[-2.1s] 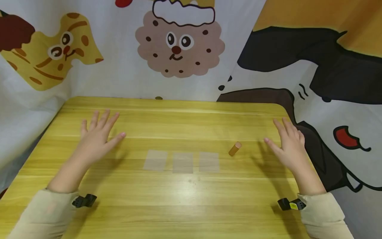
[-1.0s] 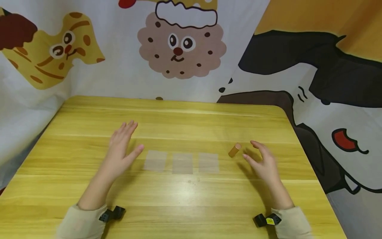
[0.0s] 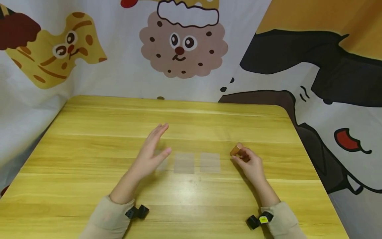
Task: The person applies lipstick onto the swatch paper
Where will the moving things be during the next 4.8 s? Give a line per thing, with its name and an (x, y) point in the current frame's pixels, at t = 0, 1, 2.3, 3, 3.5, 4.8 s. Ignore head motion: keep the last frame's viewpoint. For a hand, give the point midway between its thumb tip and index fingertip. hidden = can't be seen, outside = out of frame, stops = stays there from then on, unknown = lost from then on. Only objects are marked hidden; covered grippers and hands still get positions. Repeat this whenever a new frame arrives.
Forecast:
red lipstick in a gold tube: (233, 154) (232, 156) (224, 162) (218, 167) stops
bronze lipstick cap: (237, 149) (235, 150) (224, 155) (217, 160) (213, 164) (211, 164)
left hand: (170, 137) (193, 135) (208, 145) (215, 156) (215, 163) (212, 164)
right hand: (236, 154) (235, 156) (225, 162) (219, 166) (216, 170) (216, 169)

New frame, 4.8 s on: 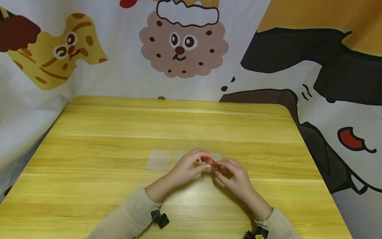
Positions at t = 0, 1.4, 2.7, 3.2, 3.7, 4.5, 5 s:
red lipstick in a gold tube: (219, 169) (221, 168) (220, 169) (221, 162) stops
bronze lipstick cap: (212, 164) (209, 161) (207, 162) (182, 136) (173, 132) (156, 126) (150, 126)
left hand: (213, 164) (208, 161) (206, 162) (181, 137) (172, 134) (155, 125) (151, 124)

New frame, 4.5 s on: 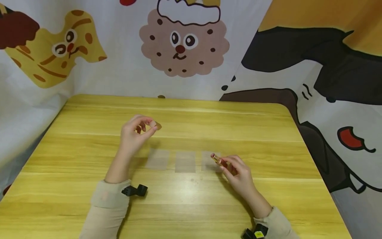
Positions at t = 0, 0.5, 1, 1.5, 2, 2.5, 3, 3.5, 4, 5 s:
bronze lipstick cap: (156, 125) (150, 125) (147, 126) (146, 128) (145, 131) stops
left hand: (155, 125) (151, 124) (148, 124) (147, 126) (146, 129) (146, 131) (147, 131) (147, 130) (151, 126) (168, 131)

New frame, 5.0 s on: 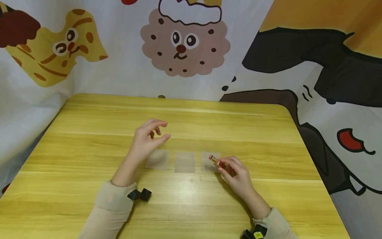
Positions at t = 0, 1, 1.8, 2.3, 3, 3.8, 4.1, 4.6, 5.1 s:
red lipstick in a gold tube: (218, 163) (218, 163) (218, 163) (217, 163) (213, 166) stops
left hand: (168, 130) (193, 146) (201, 155) (206, 161) (210, 164) (210, 166) stops
right hand: (220, 167) (220, 167) (220, 167) (219, 168) (216, 171) (213, 172) stops

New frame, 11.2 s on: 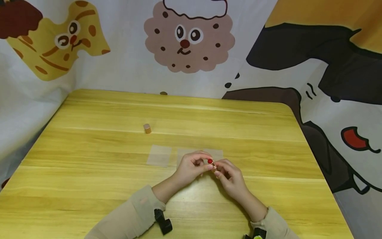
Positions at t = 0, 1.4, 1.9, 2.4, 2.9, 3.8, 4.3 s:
left hand: (214, 165) (215, 164) (215, 163) (214, 163) (203, 156) (179, 152) (162, 150)

